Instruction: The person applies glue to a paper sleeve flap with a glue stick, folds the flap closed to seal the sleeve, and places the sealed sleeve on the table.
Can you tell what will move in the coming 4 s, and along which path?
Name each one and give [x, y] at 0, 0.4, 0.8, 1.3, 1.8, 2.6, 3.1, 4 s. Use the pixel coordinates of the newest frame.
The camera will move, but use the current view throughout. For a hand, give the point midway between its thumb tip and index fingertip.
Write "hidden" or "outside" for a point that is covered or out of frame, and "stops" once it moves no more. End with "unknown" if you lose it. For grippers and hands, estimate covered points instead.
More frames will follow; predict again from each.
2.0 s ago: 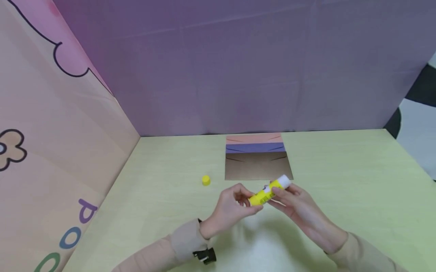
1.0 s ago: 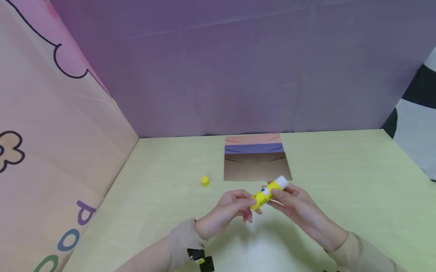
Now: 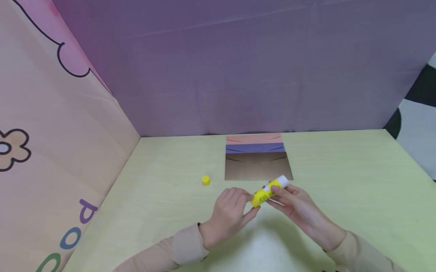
yellow glue stick: [269, 192] [269, 195] [268, 195] [268, 195] [269, 195] [276, 198] [283, 199] [283, 201]
left hand: [256, 200] [256, 206] [257, 208] [258, 206] [260, 209] [241, 198] [218, 181] [210, 179]
right hand: [271, 187] [271, 189] [271, 190] [271, 190] [270, 188] [275, 188] [276, 191] [277, 202]

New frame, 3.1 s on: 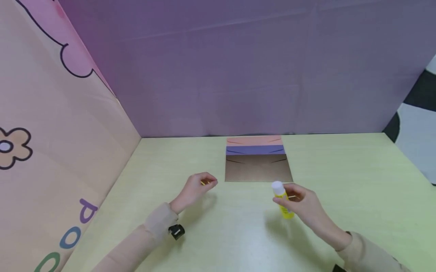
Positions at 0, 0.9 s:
right hand: [276, 193] [277, 204]

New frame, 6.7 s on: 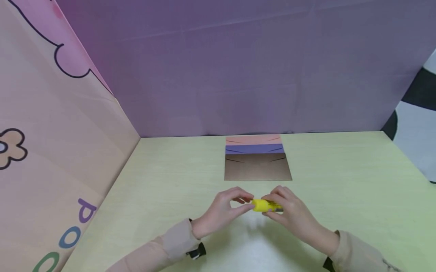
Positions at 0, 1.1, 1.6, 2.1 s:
yellow glue stick: [271, 206] [264, 203] [261, 206] [258, 208]
left hand: [255, 203] [235, 196] [234, 197] [234, 200]
right hand: [265, 208] [261, 202] [258, 202] [256, 202]

